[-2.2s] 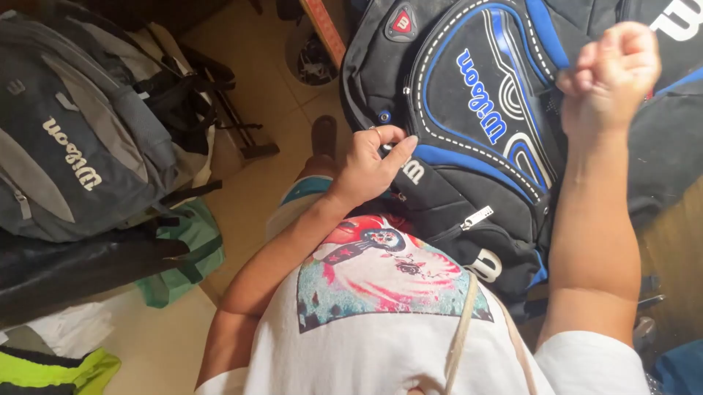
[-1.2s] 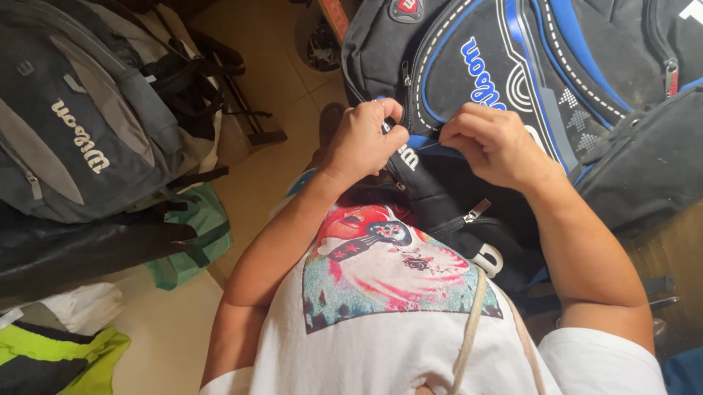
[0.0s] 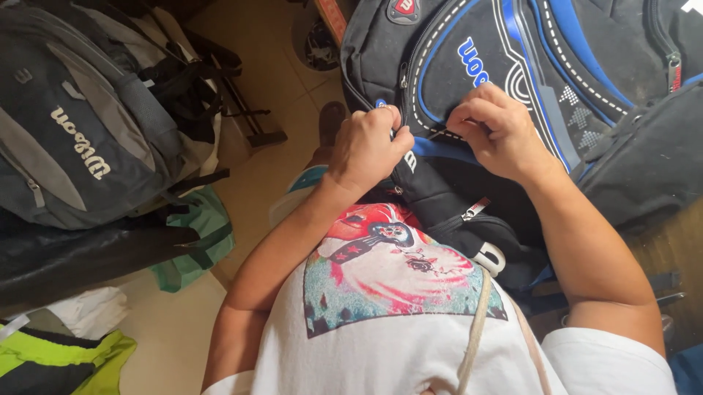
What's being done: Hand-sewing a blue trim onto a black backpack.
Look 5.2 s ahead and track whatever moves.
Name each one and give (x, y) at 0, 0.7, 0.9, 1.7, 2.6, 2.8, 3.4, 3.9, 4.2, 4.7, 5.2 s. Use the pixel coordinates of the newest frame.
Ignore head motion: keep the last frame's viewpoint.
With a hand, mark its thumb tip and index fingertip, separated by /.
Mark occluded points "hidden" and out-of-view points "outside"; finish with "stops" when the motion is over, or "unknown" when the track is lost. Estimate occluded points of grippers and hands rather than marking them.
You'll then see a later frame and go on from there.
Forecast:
sewing needle with thread: (437, 135) (422, 136) (423, 133) (420, 123) (436, 122) (439, 121) (430, 130) (422, 137) (419, 138) (438, 143) hidden
left hand: (408, 129)/(396, 132) (401, 132)/(396, 140) (402, 128)/(397, 129) (404, 156)/(398, 136) (408, 128)/(406, 140) (402, 134)/(399, 140) (407, 135)/(402, 140) (403, 136)/(401, 139) (403, 138)/(399, 136) (381, 129)/(373, 114) (401, 128)/(394, 141)
right hand: (451, 118)/(449, 123) (433, 123)/(435, 132) (437, 121)/(438, 131) (425, 127)/(423, 113) (443, 98)/(436, 100) (457, 107)/(453, 112) (458, 115)/(463, 114) (441, 124)/(431, 133) (442, 126)/(428, 136) (446, 138)/(448, 142) (462, 186)/(467, 184)

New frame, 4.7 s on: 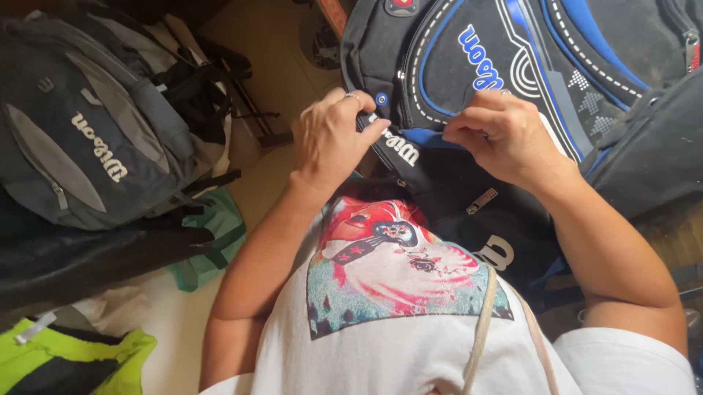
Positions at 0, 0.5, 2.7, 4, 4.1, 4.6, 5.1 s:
black and blue Wilson backpack: (540, 88) (531, 98) (520, 79) (525, 83) (528, 82) (637, 82) (657, 81)
sewing needle with thread: (437, 134) hidden hidden (428, 116) (440, 108) (536, 95) (533, 112)
left hand: (378, 121)/(370, 107) (399, 120)/(394, 134) (399, 120)/(383, 127) (405, 121)/(388, 129) (410, 119)/(391, 126) (492, 100)/(480, 101) (510, 104)/(497, 101)
right hand: (445, 128)/(447, 132) (459, 174)/(463, 172) (539, 56)/(520, 63) (446, 104)/(439, 107) (459, 100)/(454, 101) (559, 90)/(549, 92) (569, 102)/(553, 106)

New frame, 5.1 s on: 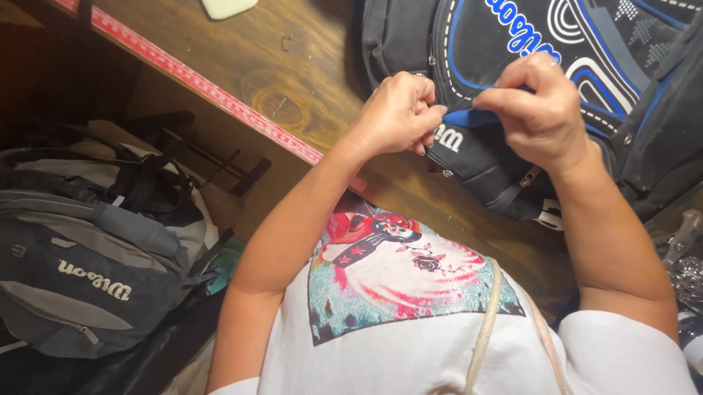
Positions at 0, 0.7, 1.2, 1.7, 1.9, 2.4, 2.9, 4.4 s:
right hand: (495, 86)/(480, 97) (490, 86)/(469, 100) (493, 86)/(467, 101) (496, 90)/(470, 102) (482, 90)/(467, 103) (474, 98)/(467, 112) (490, 109)/(481, 119) (479, 106)/(472, 111)

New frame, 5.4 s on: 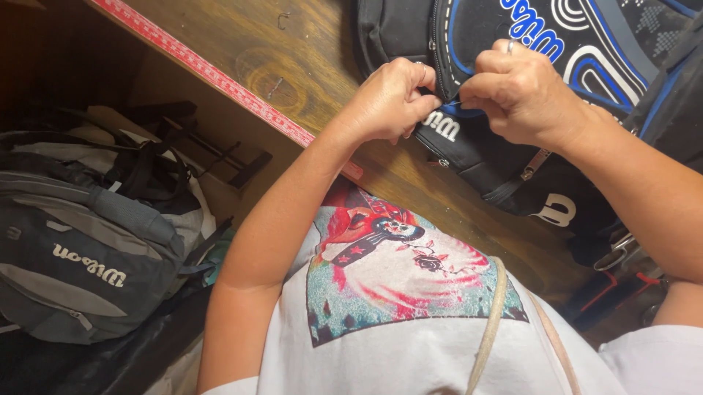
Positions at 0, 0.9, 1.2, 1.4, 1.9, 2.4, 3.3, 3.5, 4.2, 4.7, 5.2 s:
black and blue Wilson backpack: (578, 35) (574, 35) (571, 38) (568, 36) (570, 36) (578, 50) (575, 56) (576, 56) (582, 57) (577, 56) (583, 38)
sewing needle with thread: (451, 103) (452, 103) (446, 105) (448, 104) (438, 108) (420, 108) hidden hidden hidden hidden hidden
left hand: (432, 102)/(434, 110) (443, 84)/(409, 108) (442, 82)/(411, 105) (441, 82)/(408, 104) (443, 82)/(408, 105) (435, 81)/(409, 107) (425, 105)/(430, 104) (423, 107)/(429, 105) (422, 123)/(432, 109) (430, 122)/(429, 114) (433, 117)/(414, 115)
right hand: (475, 87)/(468, 102) (506, 96)/(484, 100) (488, 94)/(474, 97) (509, 87)/(489, 94) (477, 94)/(466, 100) (431, 106)/(436, 112) (330, 211)/(314, 198) (261, 239)/(259, 224) (196, 188)/(188, 179) (159, 133)/(116, 117) (546, 75)/(506, 74)

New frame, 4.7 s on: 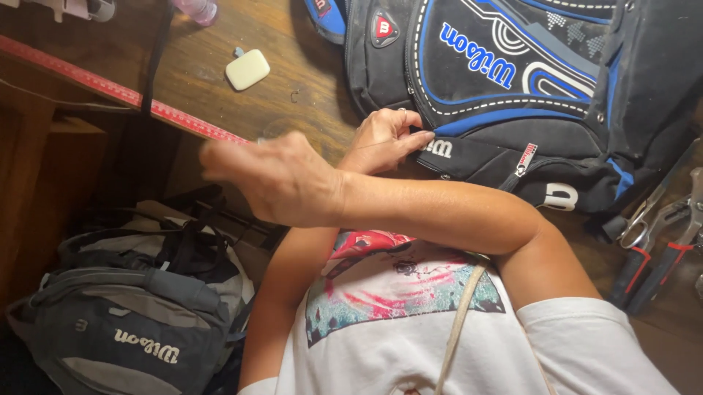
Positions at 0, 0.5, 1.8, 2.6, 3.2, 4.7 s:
left hand: (428, 140)/(426, 135) (429, 135)/(413, 137) (422, 122)/(409, 137) (423, 120)/(410, 134) (421, 120)/(410, 134) (433, 112)/(405, 134)
right hand: (233, 174)/(204, 168) (487, 70)/(465, 80) (481, 105)/(452, 116) (491, 113)/(454, 116) (465, 97)/(450, 109) (472, 101)/(451, 114)

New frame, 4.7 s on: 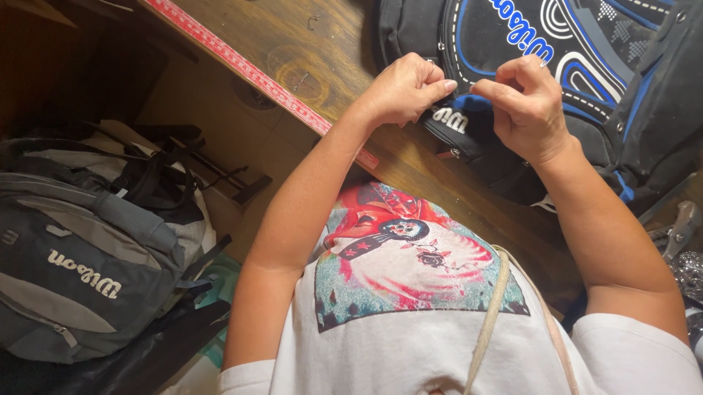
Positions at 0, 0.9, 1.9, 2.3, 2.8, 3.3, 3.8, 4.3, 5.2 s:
left hand: (454, 83)/(420, 100) (442, 96)/(427, 105) (445, 91)/(432, 101) (443, 92)/(425, 100) (447, 90)/(443, 92) (444, 91)/(445, 97) (451, 84)/(445, 92) (440, 82)/(439, 95) (440, 95)/(445, 89)
right hand: (500, 79)/(474, 88) (500, 86)/(475, 91) (472, 88)/(472, 88) (467, 88)/(466, 92) (500, 79)/(494, 84) (482, 75)/(473, 90) (494, 82)/(477, 91) (443, 104)/(444, 108) (334, 191)/(321, 183)

